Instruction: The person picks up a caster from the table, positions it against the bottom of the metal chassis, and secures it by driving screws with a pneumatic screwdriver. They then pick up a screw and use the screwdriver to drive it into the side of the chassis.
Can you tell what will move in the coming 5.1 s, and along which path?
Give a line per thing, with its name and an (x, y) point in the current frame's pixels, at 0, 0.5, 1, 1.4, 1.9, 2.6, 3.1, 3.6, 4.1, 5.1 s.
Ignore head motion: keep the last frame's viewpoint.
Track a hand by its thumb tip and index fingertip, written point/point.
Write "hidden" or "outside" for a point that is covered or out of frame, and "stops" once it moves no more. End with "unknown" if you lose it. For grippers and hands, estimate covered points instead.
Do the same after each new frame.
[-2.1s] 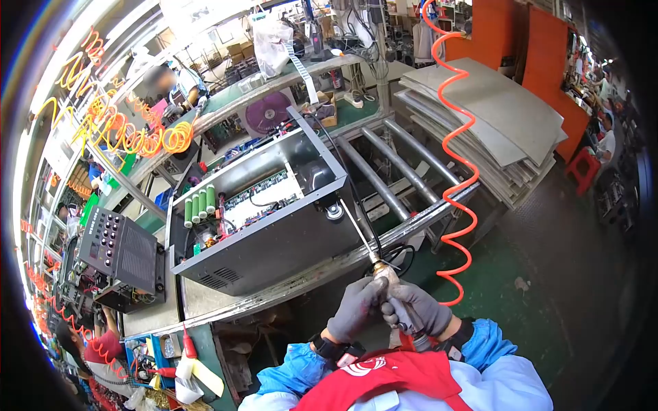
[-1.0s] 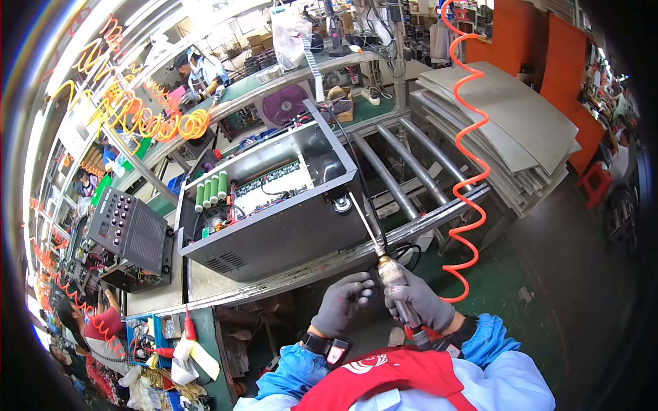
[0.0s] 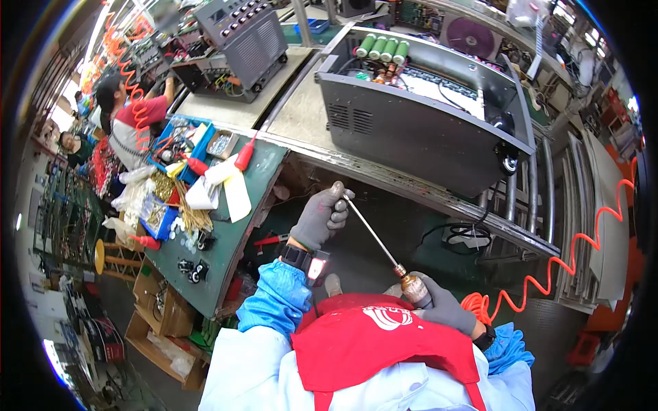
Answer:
pneumatic screwdriver: (414, 289) (375, 286) (323, 268) (317, 273) (383, 283) (466, 297) (472, 266) (469, 260) (463, 262) (462, 295)
black caster wheel: (206, 240) (206, 240) (206, 240) (205, 242) (306, 206) (453, 210) (472, 193) stops
small brass screw: hidden hidden (268, 200) (271, 206) (323, 191) (462, 205) (482, 190) (481, 187) stops
left hand: (337, 183)/(349, 195) (292, 200)/(301, 209) (205, 249)/(202, 246) (210, 246)/(201, 241) (306, 207)/(313, 207) (460, 221)/(456, 220) (476, 203)/(474, 196) (473, 198)/(468, 189) (470, 199)/(466, 191) (450, 206)/(449, 216)
right hand: (412, 316)/(413, 275) (386, 302)/(370, 285) (324, 286)/(324, 264) (312, 290)/(318, 266) (377, 306)/(378, 272) (460, 310)/(466, 287) (466, 274)/(473, 259) (464, 266)/(467, 256) (453, 268)/(463, 257) (456, 307)/(462, 287)

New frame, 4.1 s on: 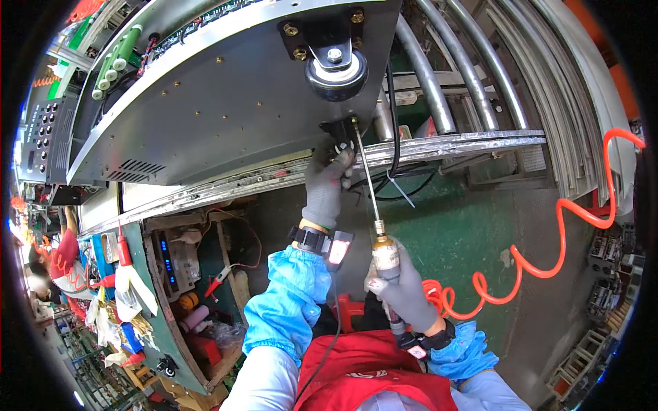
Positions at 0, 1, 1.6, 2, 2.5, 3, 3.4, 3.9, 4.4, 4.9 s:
pneumatic screwdriver: (386, 257) (402, 310) (389, 306) (378, 296) (368, 262) (357, 266) (357, 264) (355, 267) (357, 269) (391, 327)
left hand: (346, 152)/(339, 139) (306, 196)/(319, 206) (291, 193)/(304, 203) (286, 187)/(316, 201) (367, 257)/(371, 256) (356, 258)/(355, 259) (355, 258)/(358, 256) (355, 261)/(357, 257) (337, 252)/(346, 247) (295, 210)/(310, 222)
right hand: (368, 282)/(386, 243) (394, 340)/(403, 291) (383, 336)/(391, 285) (369, 320)/(378, 274) (356, 283)/(370, 243) (342, 287)/(358, 246) (342, 285)/(356, 247) (340, 288)/(353, 250) (340, 291)/(356, 252) (383, 356)/(391, 310)

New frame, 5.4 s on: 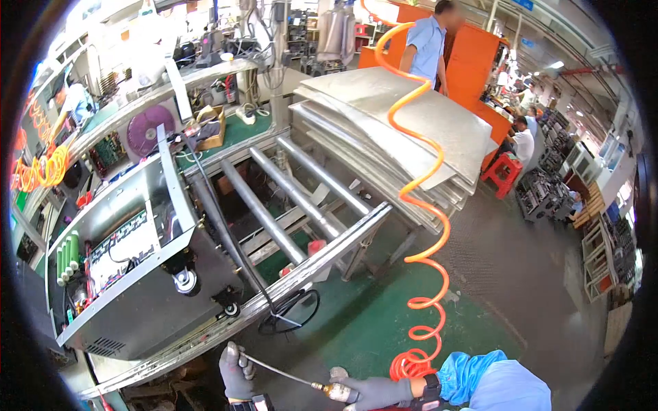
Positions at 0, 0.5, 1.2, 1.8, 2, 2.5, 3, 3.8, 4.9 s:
pneumatic screwdriver: (340, 393) (338, 393) (311, 363) (295, 357) (295, 362) (289, 363) stops
left hand: (228, 344)/(240, 353) (232, 337)/(243, 345) (288, 344)/(295, 345) (284, 347)/(289, 352) (291, 354)/(298, 358) stops
right hand: outside/(335, 378) (352, 403)/(330, 396) (310, 381)/(304, 352) (294, 374)/(291, 351) (291, 375)/(290, 352) (286, 376)/(285, 351) stops

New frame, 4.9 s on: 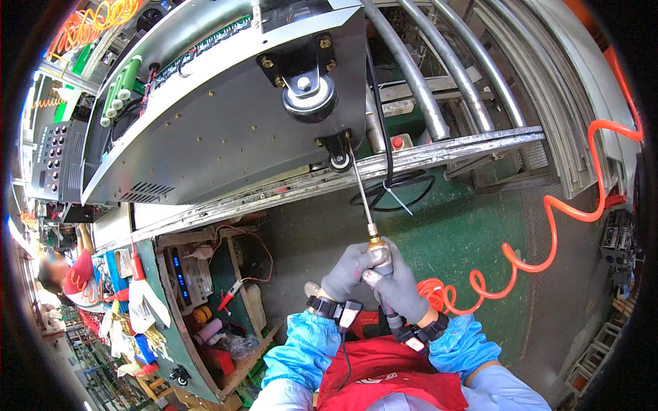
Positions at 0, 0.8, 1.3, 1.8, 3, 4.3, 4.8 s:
pneumatic screwdriver: (380, 258) (400, 329) (398, 326) (383, 316) (359, 264) (362, 269) (359, 270)
left hand: (384, 252)/(389, 254) (302, 225)/(321, 232) (306, 222)/(321, 234) (303, 211)/(321, 211) (356, 258)/(359, 239) (358, 263)/(363, 244) (357, 266)/(360, 248)
right hand: (369, 274)/(382, 238) (391, 356)/(400, 312) (390, 352)/(400, 308) (387, 337)/(376, 307) (350, 280)/(359, 247) (349, 289)/(361, 250) (350, 291)/(357, 255)

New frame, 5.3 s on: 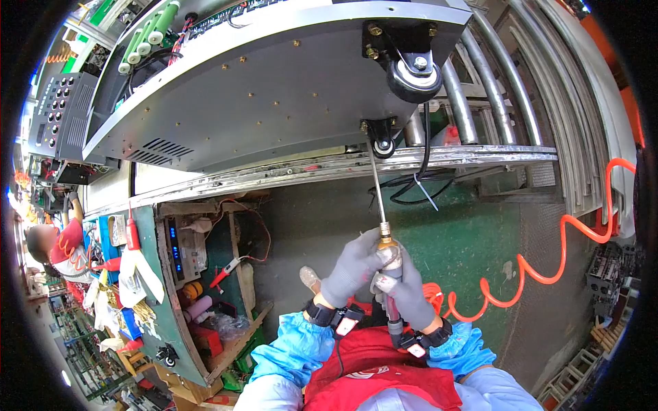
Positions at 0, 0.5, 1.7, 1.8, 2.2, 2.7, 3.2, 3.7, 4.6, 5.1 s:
pneumatic screwdriver: (390, 258) (386, 257) (409, 257) (409, 255) (408, 255) (410, 256) (412, 256) (411, 252) (390, 326) (265, 317)
left hand: (392, 251)/(390, 235) (390, 249)/(387, 230) (412, 252)/(409, 235) (413, 250)/(410, 232) (411, 250)/(409, 233) (416, 247)/(408, 230) (418, 248)/(406, 228) (419, 245)/(410, 224) (328, 325)/(328, 316) (125, 324)/(123, 321)
right hand: (381, 278)/(386, 244) (379, 274)/(383, 245) (396, 279)/(407, 241) (397, 277)/(407, 240) (395, 276)/(405, 241) (406, 274)/(402, 246) (409, 274)/(401, 251) (403, 269)/(403, 241) (388, 350)/(389, 309) (267, 339)/(262, 300)

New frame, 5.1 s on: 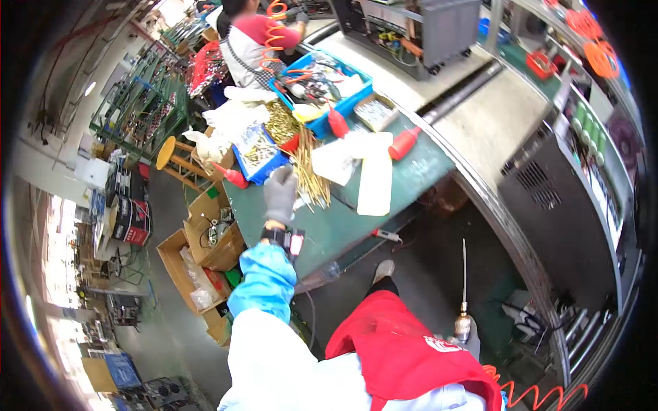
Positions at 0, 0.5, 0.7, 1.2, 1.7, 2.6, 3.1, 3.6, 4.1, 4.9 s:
pneumatic screwdriver: (464, 328) (445, 300) (442, 299) (443, 316) (443, 321) (447, 340) (450, 343) (443, 337) (439, 325) (449, 330)
black caster wheel: (285, 245) (285, 245) (285, 245) (285, 245) (285, 245) (285, 245) (285, 245) (285, 245) (285, 245) (340, 225)
small brass screw: hidden hidden hidden hidden hidden (431, 220) (424, 226) (395, 226) (387, 217) (420, 217)
left hand: (294, 176)/(292, 170) (295, 133)/(288, 117) (288, 130)/(284, 120) (275, 123)/(275, 122) (260, 128)/(263, 132) (425, 218)/(432, 211) (417, 224)/(425, 219) (388, 226)/(398, 223) (322, 246)/(329, 241) (339, 219)/(343, 226)
right hand: (450, 341)/(468, 316) (429, 308)/(454, 295) (425, 306)/(451, 294) (432, 321)/(450, 312) (431, 332)/(451, 312) (432, 360)/(455, 322) (437, 364)/(448, 328) (430, 361)/(445, 319) (426, 349)/(438, 311) (437, 351)/(450, 316)

